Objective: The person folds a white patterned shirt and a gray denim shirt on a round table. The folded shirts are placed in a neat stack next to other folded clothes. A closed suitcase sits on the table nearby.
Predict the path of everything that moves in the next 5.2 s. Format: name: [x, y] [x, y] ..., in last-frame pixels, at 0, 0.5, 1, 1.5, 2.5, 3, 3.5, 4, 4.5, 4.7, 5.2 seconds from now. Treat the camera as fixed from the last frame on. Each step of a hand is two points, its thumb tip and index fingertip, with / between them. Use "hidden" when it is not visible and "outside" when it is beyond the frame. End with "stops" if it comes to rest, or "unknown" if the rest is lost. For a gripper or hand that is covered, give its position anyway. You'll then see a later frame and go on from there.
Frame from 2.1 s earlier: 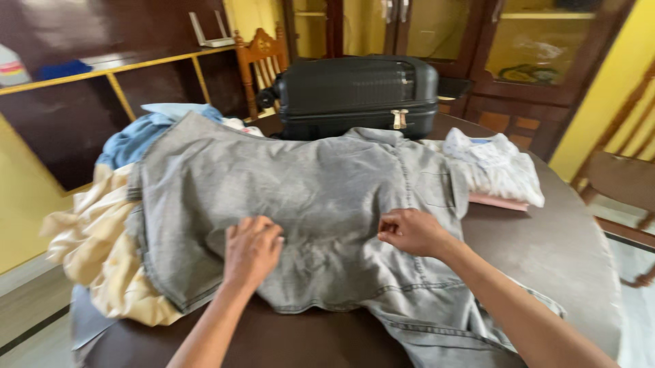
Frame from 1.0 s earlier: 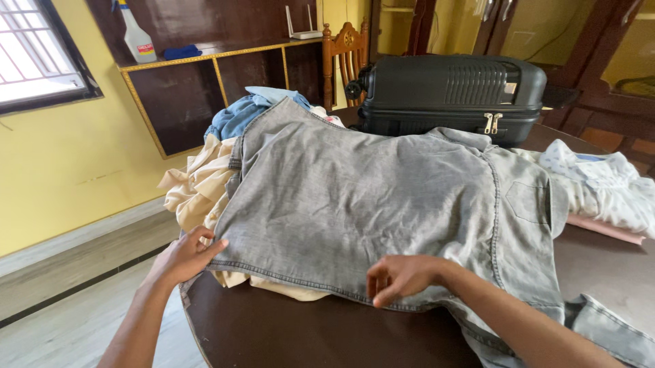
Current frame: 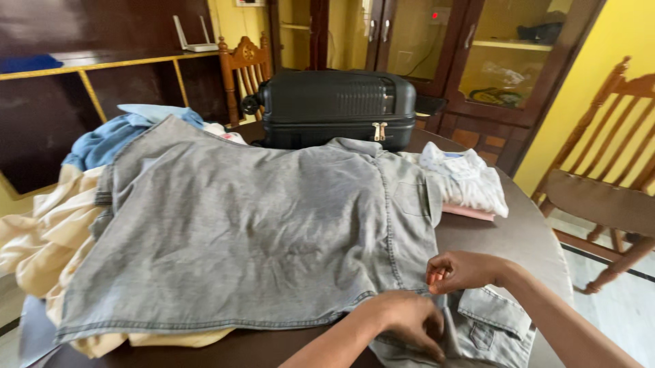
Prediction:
gray denim shirt: [271, 235] [277, 234] [266, 231] [280, 210] [283, 197] [280, 198] [278, 191] [280, 196] [288, 200] [285, 199] [283, 220]
left hand: [442, 361]/[435, 343] [472, 365]/[488, 350] [369, 192]/[370, 191] [311, 267]/[317, 253] [149, 195]/[132, 195] [124, 228]/[118, 224] [106, 201]/[102, 207] [94, 219]/[93, 226] [107, 223]/[102, 225] [110, 223]/[102, 228] [96, 256]/[82, 260]
right hand: [433, 291]/[433, 288] [434, 269]/[432, 271] [424, 255]/[422, 226] [464, 180]/[465, 170] [375, 151]/[393, 127] [404, 176]/[422, 168] [400, 210]/[423, 195] [424, 211]/[434, 223] [428, 213]/[440, 227] [429, 218]/[442, 227] [438, 246]/[454, 252]

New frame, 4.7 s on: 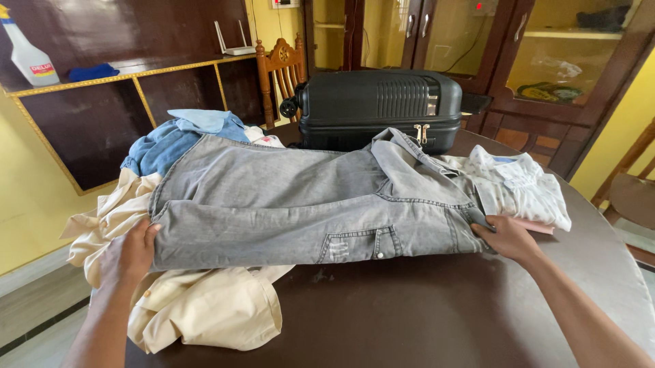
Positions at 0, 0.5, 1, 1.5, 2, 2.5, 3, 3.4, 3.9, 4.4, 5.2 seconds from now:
gray denim shirt: [322, 204] [320, 226] [325, 244] [341, 246] [334, 249] [323, 247] [312, 254] [319, 251] [319, 256] [332, 254] [309, 251]
left hand: [158, 224]/[151, 229] [146, 254]/[133, 257] [150, 268]/[128, 251] [185, 291]/[179, 281] [245, 296]/[233, 260] [320, 253]/[313, 232] [432, 209]/[433, 175] [435, 140]/[423, 135] [246, 187]/[252, 181] [182, 251]/[181, 247] [392, 217]/[381, 215]
right hand: [474, 228]/[488, 239] [485, 259]/[502, 267] [491, 278]/[502, 263] [509, 273]/[516, 255] [408, 292]/[406, 272] [441, 225]/[443, 221] [464, 195]/[468, 190] [441, 214]/[456, 180] [466, 253]/[467, 241] [476, 288]/[473, 281] [484, 274]/[485, 268]

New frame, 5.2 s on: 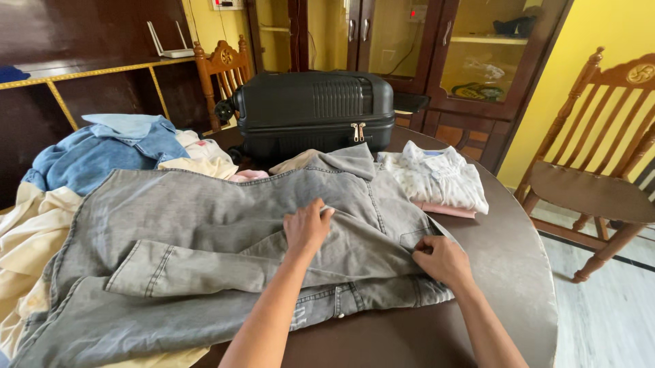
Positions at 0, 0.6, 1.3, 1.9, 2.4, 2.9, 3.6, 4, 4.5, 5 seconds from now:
gray denim shirt: [251, 250] [277, 243] [286, 242] [288, 244] [282, 241] [277, 250] [279, 248] [270, 258] [268, 261] [265, 255]
left hand: [331, 209]/[322, 209] [213, 239]/[220, 230] [154, 279]/[140, 253] [147, 289]/[119, 274] [128, 293]/[126, 267] [214, 286]/[195, 259] [209, 284]/[189, 261] [183, 230]/[172, 216] [193, 187]/[189, 171] [130, 194]/[99, 194]
right hand: [417, 255]/[419, 250] [312, 274]/[309, 256] [267, 297]/[263, 268] [233, 317]/[233, 296] [266, 289]/[259, 260] [283, 259]/[286, 225] [360, 229]/[366, 205] [371, 189]/[373, 180] [387, 180]/[398, 180] [391, 181]/[398, 186]

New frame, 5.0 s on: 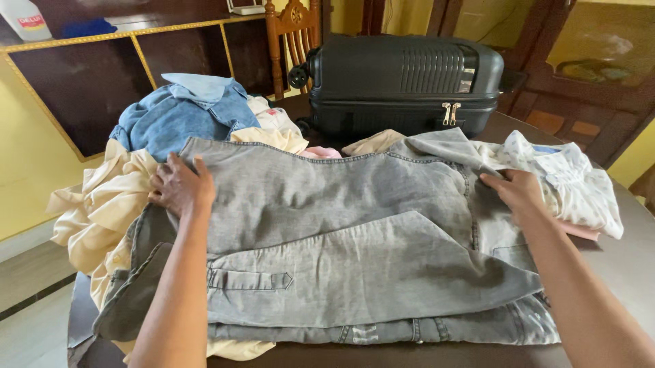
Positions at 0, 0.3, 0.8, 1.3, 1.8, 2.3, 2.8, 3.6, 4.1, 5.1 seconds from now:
gray denim shirt: [327, 240] [334, 240] [352, 246] [359, 259] [365, 277] [363, 262] [345, 267] [357, 298] [362, 301] [360, 324]
left hand: [199, 157]/[169, 153] [184, 163]/[166, 170] [141, 157]/[130, 160] [137, 237]/[126, 234] [227, 224]/[224, 221] [419, 253]/[417, 235] [430, 266]/[446, 239] [414, 266]/[415, 228] [389, 273]/[376, 258] [406, 280]/[391, 274]
right hand: [483, 176]/[489, 183] [485, 177]/[492, 179] [526, 169]/[532, 162] [527, 228]/[532, 208] [524, 209]/[519, 202] [534, 168]/[534, 148] [522, 230]/[536, 233] [518, 238]/[532, 224] [560, 247]/[548, 245] [587, 302]/[571, 278]

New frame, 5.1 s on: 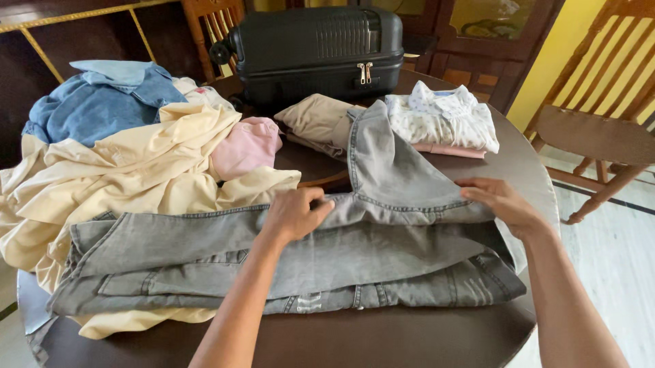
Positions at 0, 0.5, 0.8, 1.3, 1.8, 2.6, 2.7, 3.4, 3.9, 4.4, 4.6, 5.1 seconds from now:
gray denim shirt: [302, 250] [300, 248] [304, 246] [300, 253] [326, 234] [308, 234] [311, 236] [303, 239] [304, 250] [294, 245] [298, 252] [304, 253]
left hand: [330, 204]/[320, 205] [342, 193]/[341, 192] [363, 240]/[346, 228] [341, 245]/[338, 228] [134, 221]/[123, 203] [93, 193]/[127, 196] [116, 211]/[108, 196] [124, 182]/[102, 163] [233, 210]/[221, 178] [339, 212]/[335, 191] [351, 222]/[346, 197] [327, 230]/[304, 204]
right hand: [463, 196]/[456, 184] [466, 184]/[467, 180] [462, 195]/[458, 191] [367, 214]/[351, 200] [229, 221]/[232, 196] [167, 269]/[136, 249] [163, 277]/[143, 253] [231, 223]/[224, 193] [285, 225]/[285, 209] [399, 195]/[411, 171] [410, 204]/[421, 182] [399, 199]/[407, 176]

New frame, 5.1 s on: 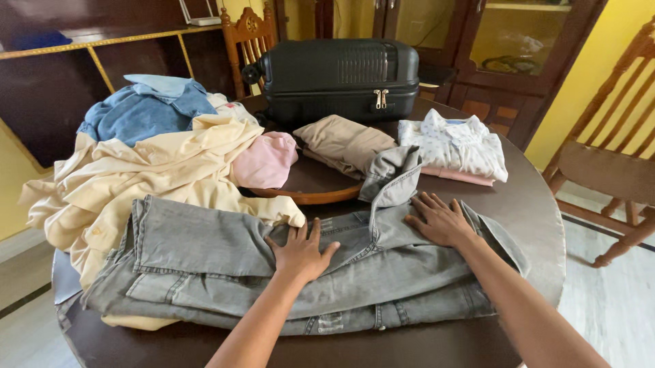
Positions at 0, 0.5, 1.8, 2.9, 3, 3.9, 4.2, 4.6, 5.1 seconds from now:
gray denim shirt: [312, 266] [294, 264] [305, 268] [311, 273] [309, 273] [302, 272] [310, 272] [303, 269] [309, 268]
left hand: [336, 244]/[315, 218] [357, 190]/[347, 188] [275, 165]/[288, 178] [369, 216]/[372, 211] [365, 204]/[364, 203] [324, 184]/[314, 181] [394, 278]/[402, 256] [351, 215]/[350, 208] [389, 274]/[390, 274]
right hand: [408, 219]/[416, 198] [405, 219]/[412, 198] [400, 208]/[395, 202] [399, 216]/[389, 207] [393, 226]/[381, 219] [403, 229]/[399, 220] [424, 252]/[406, 220] [432, 206]/[429, 214] [434, 226]/[433, 226]

